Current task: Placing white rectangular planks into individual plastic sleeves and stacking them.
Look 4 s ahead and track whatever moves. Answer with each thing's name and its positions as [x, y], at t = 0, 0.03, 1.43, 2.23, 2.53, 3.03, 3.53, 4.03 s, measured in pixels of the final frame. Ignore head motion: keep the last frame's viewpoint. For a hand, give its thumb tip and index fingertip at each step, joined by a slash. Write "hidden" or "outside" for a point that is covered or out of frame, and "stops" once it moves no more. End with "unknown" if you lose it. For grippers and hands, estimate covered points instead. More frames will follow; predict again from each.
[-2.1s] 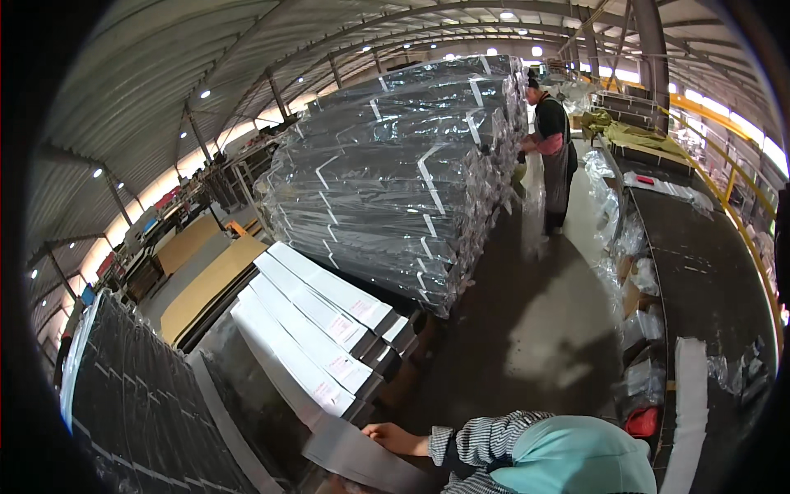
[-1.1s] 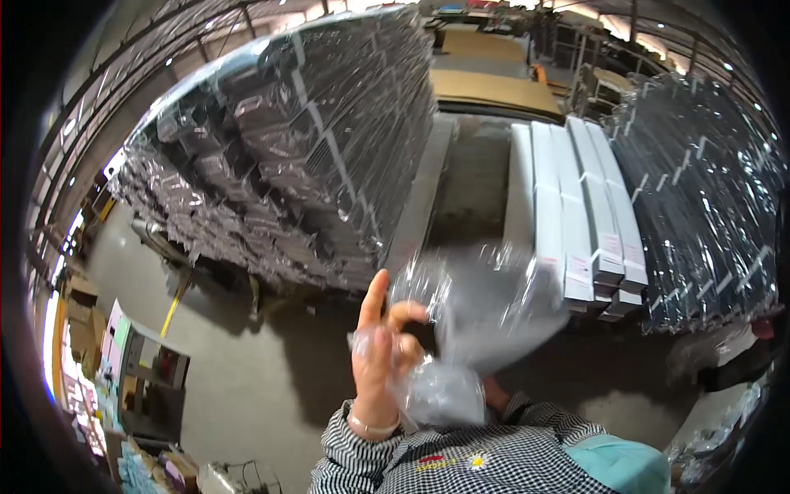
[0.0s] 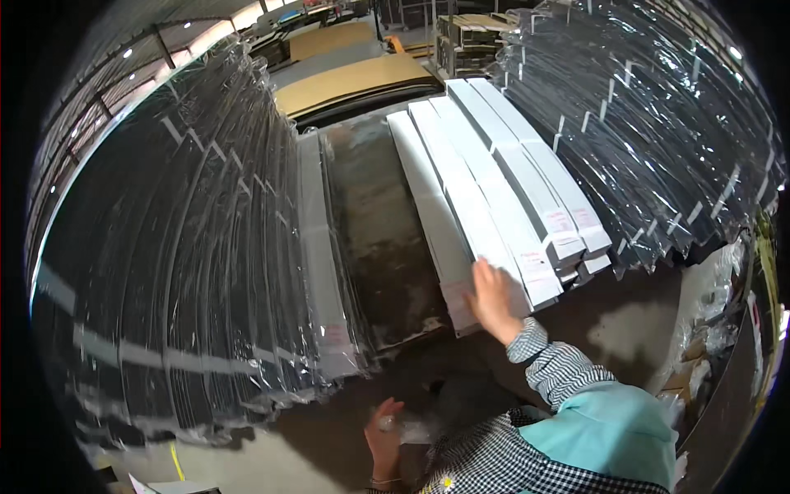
white plank bundle: [463, 200] [463, 200] [463, 200] [463, 200] [479, 257] [473, 234] [472, 256] [430, 212]
bunch of clear plastic sleeves: [407, 429] [407, 434] [511, 436] [492, 410] [497, 395] [470, 356] [469, 381] hidden
left hand: [393, 415]/[389, 402] [394, 418]/[390, 405] [506, 430]/[497, 423] [498, 411]/[496, 405] [512, 379]/[510, 376] [484, 341]/[483, 339] [485, 364]/[485, 364] [503, 399]/[499, 377]
right hand: [463, 297]/[473, 271] [477, 294]/[489, 270] [554, 406]/[551, 407] [554, 389]/[551, 388] [564, 360]/[563, 363] [539, 331]/[538, 328] [523, 339]/[524, 344] [524, 346]/[516, 338]

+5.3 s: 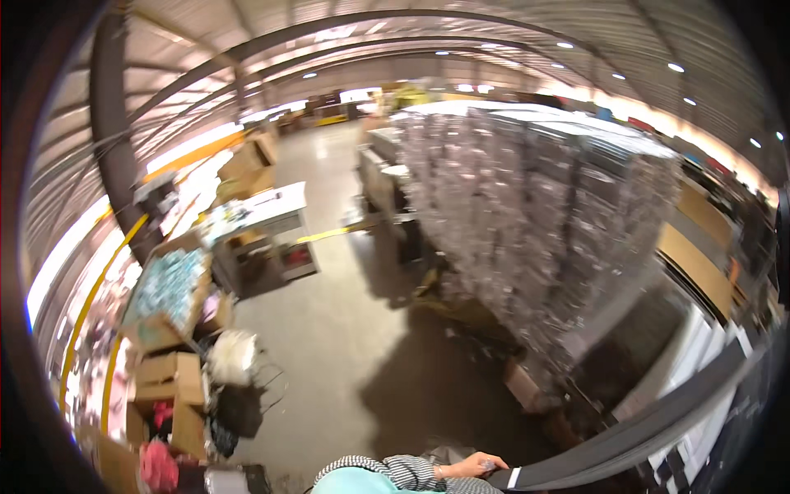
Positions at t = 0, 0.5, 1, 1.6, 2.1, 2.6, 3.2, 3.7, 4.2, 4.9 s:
white plank bundle: [654, 429] [602, 347] [554, 414] [498, 419] [518, 436] [589, 389] [620, 319] [611, 306] stops
white plank bundle: [654, 376] [654, 376] [654, 376] [654, 376] [654, 376] [654, 376] [654, 376] [654, 376] [646, 392] [646, 392]
bunch of clear plastic sleeves: hidden [454, 449] [449, 440] [436, 436] [489, 435] [576, 366] [514, 408] [537, 396] [557, 382] [532, 432]
left hand: [497, 465]/[507, 467] [491, 448]/[512, 425] [477, 433]/[485, 408] [477, 417]/[480, 402] [492, 437]/[484, 436] [577, 311]/[589, 290] [526, 398]/[539, 392] [535, 387]/[549, 374] [563, 358]/[570, 349] [549, 454]/[544, 451]
right hand: [536, 466]/[540, 458] [524, 437]/[526, 429] [537, 431]/[539, 427] [526, 406]/[528, 401] [543, 423]/[541, 419] [512, 452]/[526, 445] [647, 303]/[640, 307] [616, 397]/[635, 393] [589, 441]/[616, 433] [594, 452]/[585, 455]

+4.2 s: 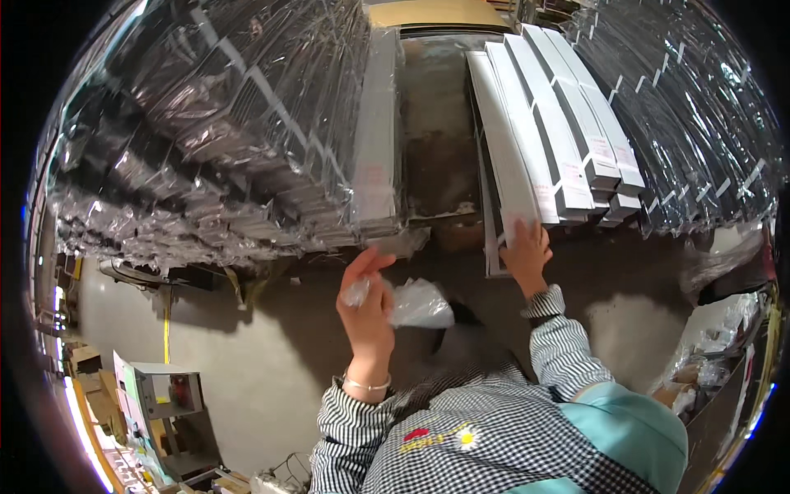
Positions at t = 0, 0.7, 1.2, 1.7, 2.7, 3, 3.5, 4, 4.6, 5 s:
white plank bundle: [505, 154] [509, 153] [505, 155] [506, 169] [506, 169] [506, 169] [511, 164] [516, 178] [507, 173] [508, 94]
bunch of clear plastic sleeves: [405, 303] [445, 289] [446, 267] [432, 275] [487, 318] [465, 308] [478, 287] [478, 281] [473, 279] [453, 297]
left hand: [378, 274]/[373, 250] [483, 287]/[475, 287] [462, 253]/[452, 247] [416, 253]/[421, 240] [487, 315]/[489, 314] [470, 313]/[475, 311] [486, 268]/[485, 268] [488, 268]/[484, 269] [488, 261]/[491, 256] [466, 293]/[469, 282]
right hand: [504, 252]/[520, 220] [523, 259]/[516, 263] [519, 281]/[516, 275] [456, 285]/[458, 276] [541, 307]/[533, 313] [526, 318]/[519, 308] [536, 272]/[534, 268] [539, 278]/[540, 275] [529, 255]/[521, 252] [520, 282]/[516, 279]

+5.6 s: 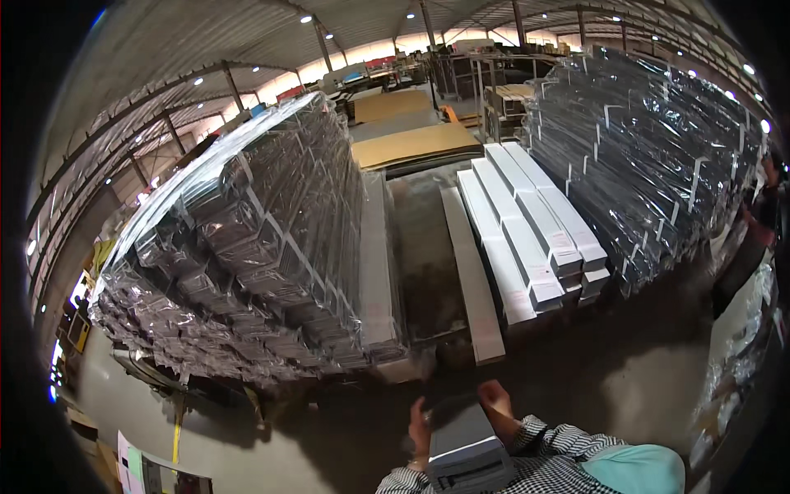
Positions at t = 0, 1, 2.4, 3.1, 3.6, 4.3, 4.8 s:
white plank bundle: [467, 445] [445, 382] [364, 266] stops
white plank bundle: [472, 272] [472, 272] [457, 267] [475, 296] [475, 296] [475, 296] [477, 287]
bunch of clear plastic sleeves: [426, 420] [389, 443] [407, 388] [463, 395] [472, 417] [462, 387] [461, 376]
left hand: [432, 413]/[423, 400] [339, 412]/[354, 435] [396, 374]/[392, 359] [447, 376]/[447, 368] [444, 404]/[452, 411] [480, 385]/[482, 384] [472, 370]/[472, 369]
right hand: [481, 392]/[480, 389] [450, 432]/[450, 395] [477, 355]/[488, 323] [493, 371]/[489, 367] [508, 399]/[515, 404] [524, 372]/[521, 374] [517, 360]/[517, 360]

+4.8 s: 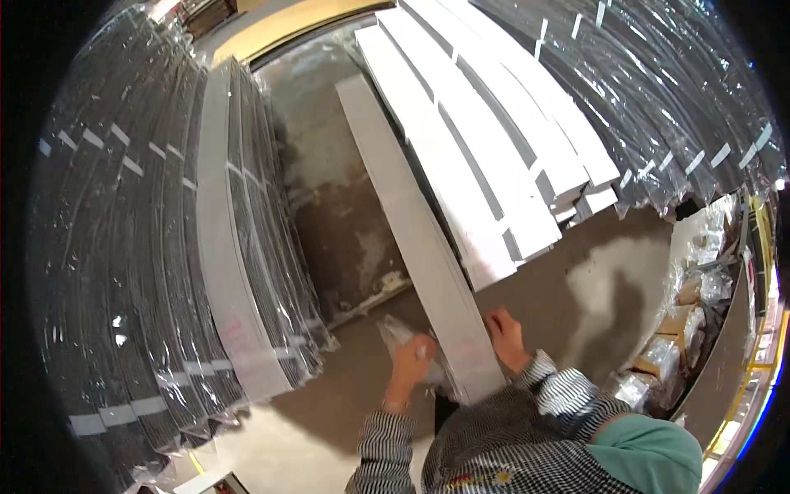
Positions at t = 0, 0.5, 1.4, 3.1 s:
white plank bundle: [420, 241] [406, 236] [465, 492] [163, 246]
bunch of clear plastic sleeves: [417, 356] [413, 361] [409, 485] [334, 489]
left hand: [431, 347]/[431, 344] [423, 337]/[429, 340] [413, 471]/[394, 454] [307, 489]/[289, 469]
right hand: [490, 319]/[489, 317] [468, 314]/[466, 318] [494, 418]/[493, 417] [291, 197]/[300, 134]

